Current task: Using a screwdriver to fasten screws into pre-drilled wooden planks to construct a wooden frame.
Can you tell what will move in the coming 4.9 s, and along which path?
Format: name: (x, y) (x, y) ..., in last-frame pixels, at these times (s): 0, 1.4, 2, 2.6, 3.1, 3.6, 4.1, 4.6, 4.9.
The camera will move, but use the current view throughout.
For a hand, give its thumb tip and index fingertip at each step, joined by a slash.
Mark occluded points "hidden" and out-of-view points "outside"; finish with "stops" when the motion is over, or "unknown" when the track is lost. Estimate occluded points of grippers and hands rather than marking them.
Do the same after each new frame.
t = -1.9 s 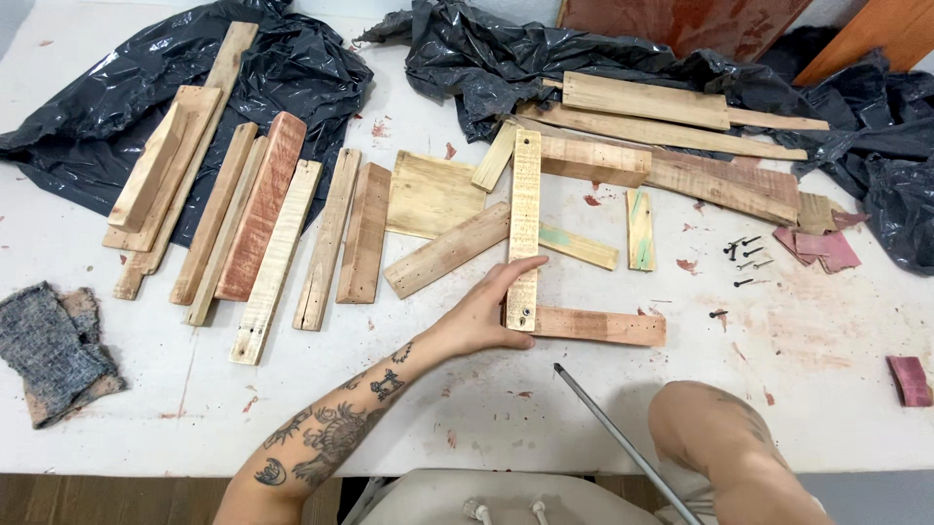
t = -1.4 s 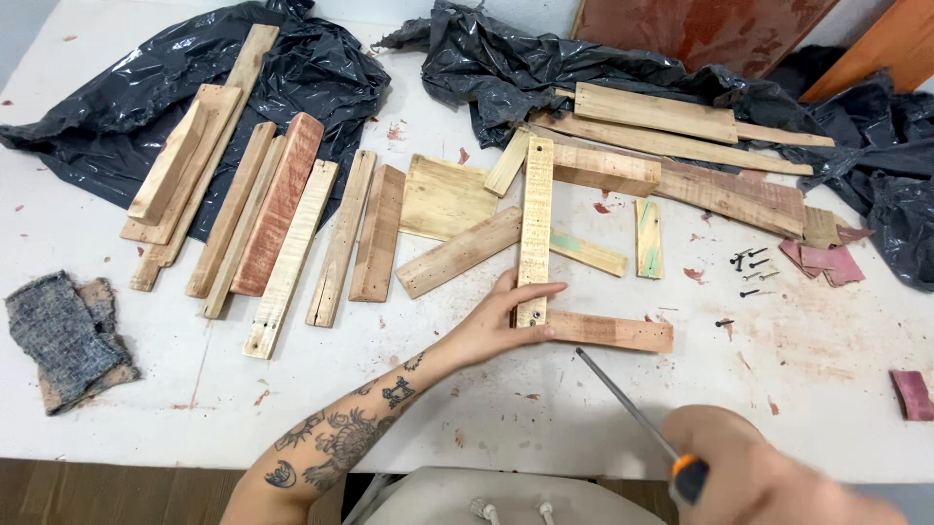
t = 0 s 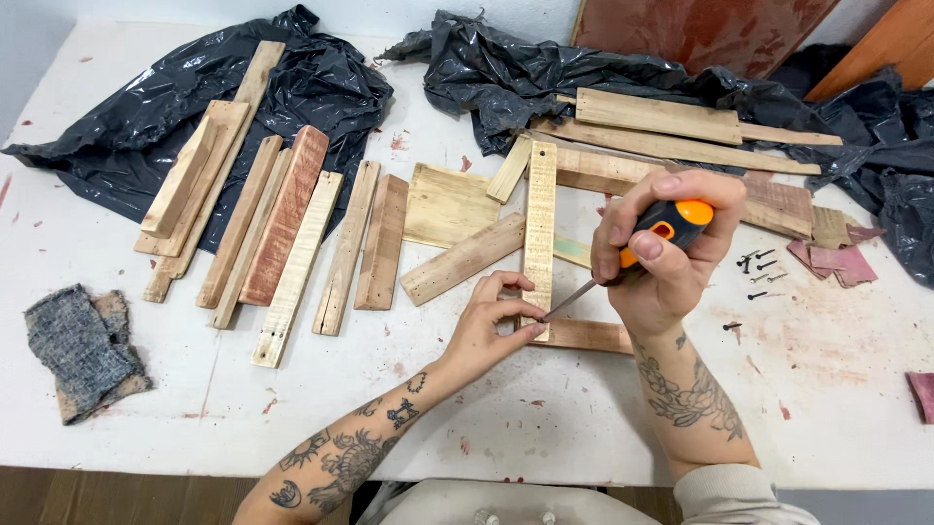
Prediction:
orange and black screwdriver: (630, 260) (608, 274) (598, 272) (608, 265) (621, 295) (609, 271) (603, 310) (605, 311) (616, 293)
left hand: (545, 332)/(543, 318) (557, 368)/(568, 292) (553, 355)/(539, 320) (551, 354)/(541, 319) (539, 352)/(544, 319) (541, 353)/(551, 314) (556, 362)/(545, 318) (559, 337)/(560, 323) (552, 331)/(544, 326)
right hand: (642, 236)/(669, 191) (717, 267)/(673, 283) (702, 248)/(657, 264) (722, 233)/(669, 254) (762, 318)/(701, 320) (672, 242)/(659, 248) (646, 343)/(603, 344) (696, 333)/(653, 352) (705, 282)/(671, 290)

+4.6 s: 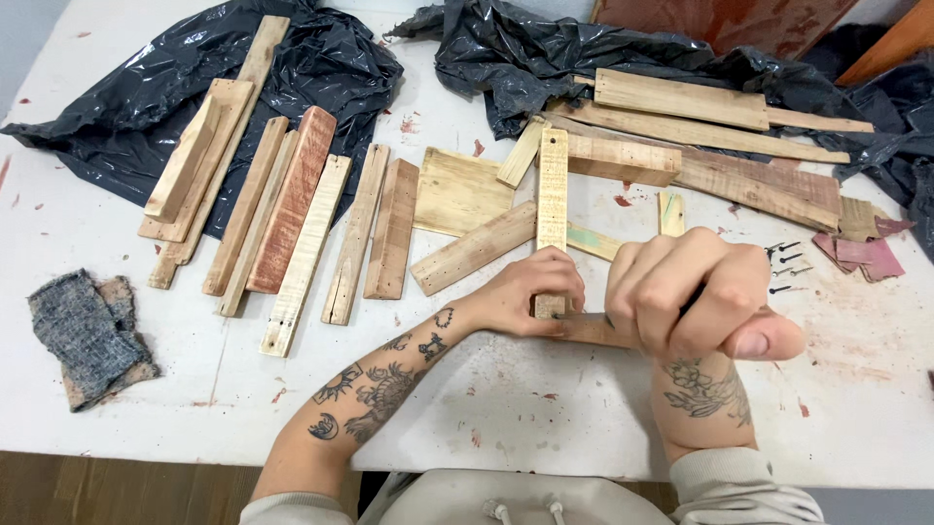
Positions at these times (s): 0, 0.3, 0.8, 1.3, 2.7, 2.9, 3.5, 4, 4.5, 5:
orange and black screwdriver: (635, 314) (641, 291) (641, 308) (642, 295) (649, 289) (655, 272) (673, 326) (676, 359) (661, 348) (792, 379)
left hand: (573, 331)/(574, 316) (565, 324)/(557, 319) (565, 327)/(557, 319) (566, 347)/(565, 309) (564, 341)/(554, 310) (554, 343)/(564, 311) (563, 344)/(561, 307) (551, 330)/(561, 307) (569, 344)/(560, 309) (568, 337)/(563, 304)
right hand: (738, 342)/(685, 358) (744, 284)/(704, 291) (702, 298)/(659, 294) (740, 320)/(694, 315) (772, 307)/(711, 307) (777, 253)/(719, 269) (649, 357)/(649, 353) (661, 418)/(666, 397) (724, 447)/(710, 406) (631, 378)/(611, 328)

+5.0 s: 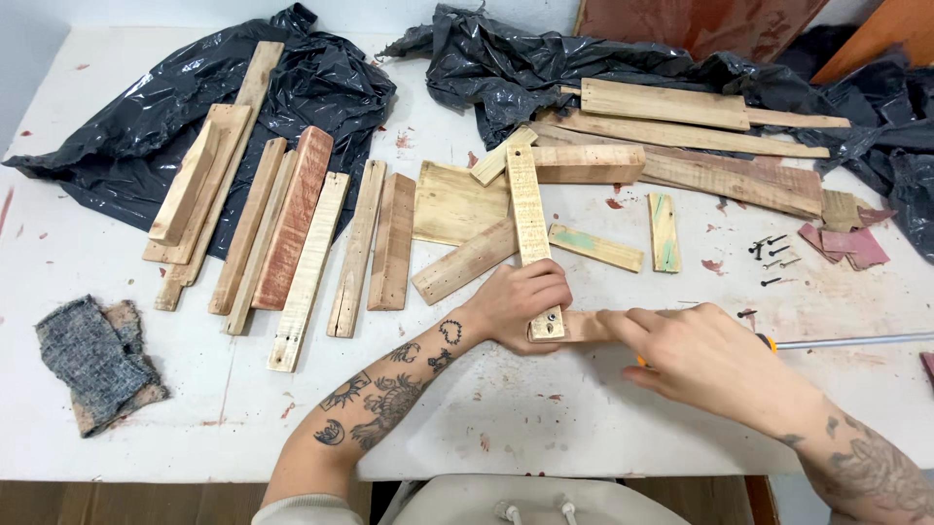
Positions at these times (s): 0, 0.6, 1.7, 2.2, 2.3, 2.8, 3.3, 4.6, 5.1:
orange and black screwdriver: (766, 344) (691, 327) (691, 327) (691, 327) (691, 327) (691, 327) hidden (638, 284) (632, 278)
wooden frame of pale slat and two blocks: (531, 238) (546, 241) (546, 211) (523, 209) (524, 209) (539, 218) stops
left hand: (566, 336)/(559, 304) (579, 348)/(577, 309) (577, 302)/(532, 216) (575, 290)/(525, 216) (574, 291)/(527, 226) (576, 305)/(572, 262) (563, 333)/(588, 294) (566, 316)/(566, 303) (569, 315)/(570, 303)
right hand: (629, 372)/(607, 325) (635, 296)/(623, 286) (601, 273)/(588, 256) (566, 288)/(549, 266) (566, 288)/(549, 267) (595, 256)/(583, 250) (620, 271)/(607, 249) (709, 264)/(704, 265) (696, 242)/(693, 250)

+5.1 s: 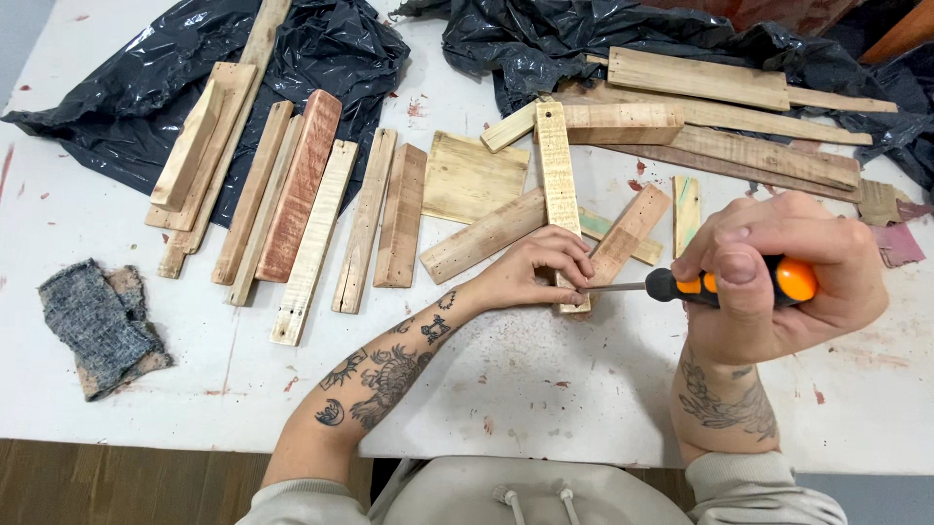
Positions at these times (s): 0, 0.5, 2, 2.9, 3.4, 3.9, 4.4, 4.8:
orange and black screwdriver: (683, 286) (693, 284) (680, 256) (675, 255) (662, 257) (670, 267) (676, 254) (687, 258)
right hand: (740, 238)/(734, 246) (759, 237)/(741, 255) (728, 194)/(704, 211) (760, 190)/(720, 200) (726, 190)/(690, 206) (725, 217)/(688, 223) (719, 219)/(691, 176) (714, 220)/(707, 185)

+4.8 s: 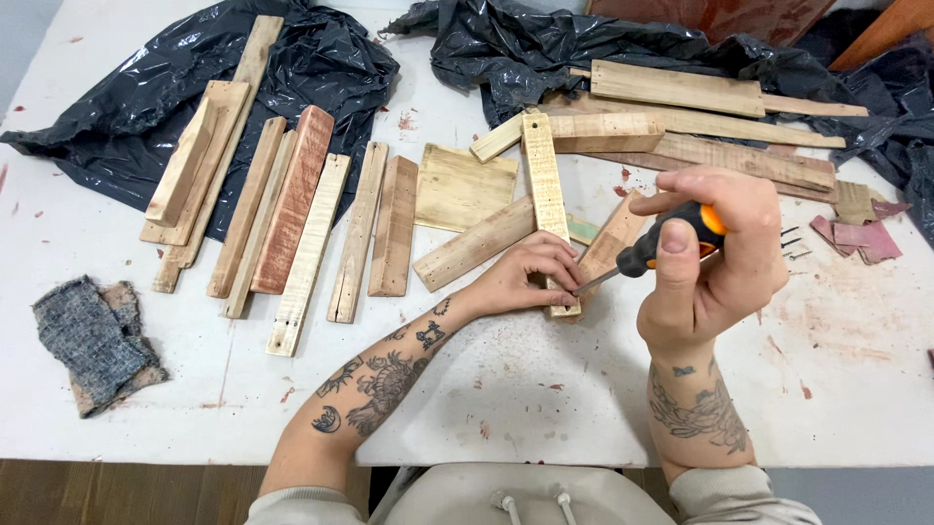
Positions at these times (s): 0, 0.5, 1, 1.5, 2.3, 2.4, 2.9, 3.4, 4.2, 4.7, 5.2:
orange and black screwdriver: (648, 251) (658, 273) (655, 270) (658, 264) (652, 283) (649, 283) (665, 259) (638, 261) (642, 250) (636, 277) (656, 239)
left hand: (575, 304)/(575, 295) (578, 311)/(581, 296) (558, 343)/(613, 279) (568, 336)/(612, 283) (568, 334)/(613, 284) (568, 333)/(615, 285) (571, 333)/(608, 283) (572, 341)/(607, 289) (574, 334)/(612, 284) (570, 332)/(612, 283) (574, 333)/(617, 277)
right hand: (686, 220)/(679, 188) (755, 272)/(710, 279) (826, 301)/(742, 295) (804, 284)/(725, 289) (749, 284)/(703, 281) (747, 282)/(704, 280) (764, 239)/(719, 256) (758, 255)/(703, 272) (748, 209)/(711, 242) (751, 282)/(702, 280) (762, 173)/(725, 207)

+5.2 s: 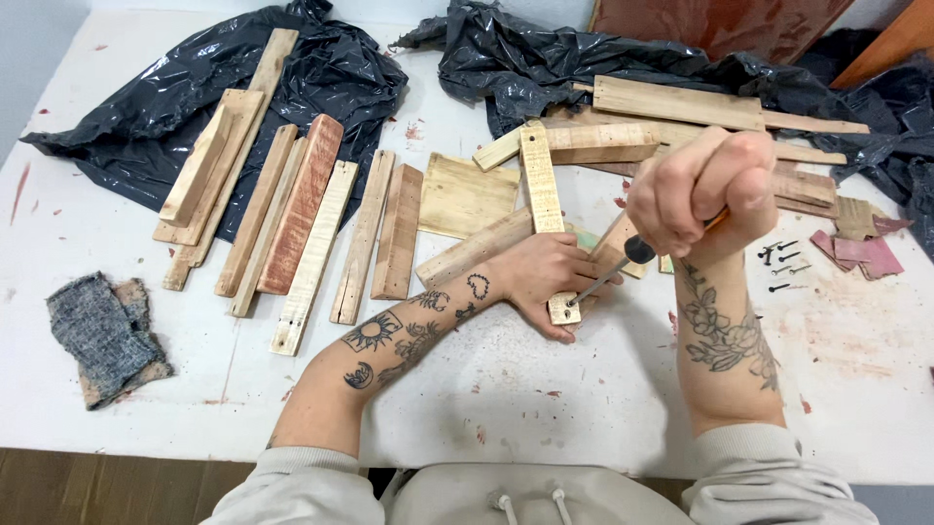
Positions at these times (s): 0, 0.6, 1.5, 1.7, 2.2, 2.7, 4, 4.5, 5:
orange and black screwdriver: (645, 245) (644, 294) (660, 285) (645, 281) (653, 279) (594, 266) (662, 277) (656, 267) (665, 251)
wooden frame of pale slat and two blocks: (547, 223) (550, 223) (547, 222) (546, 223) (547, 223) (589, 177) (553, 216) stops
left hand: (572, 341)/(616, 287) (575, 338)/(611, 297) (576, 315)/(574, 307) (574, 313)/(572, 306) (561, 357)/(597, 306) (551, 351)/(566, 326) (583, 308)/(582, 302) stops
right hand: (743, 183)/(712, 216) (812, 335)/(727, 316) (827, 321)/(740, 308) (777, 323)/(706, 312) (815, 303)/(742, 296) (606, 302)/(614, 286) (740, 323)/(717, 294) (719, 281)/(700, 273) (704, 195)/(683, 223)

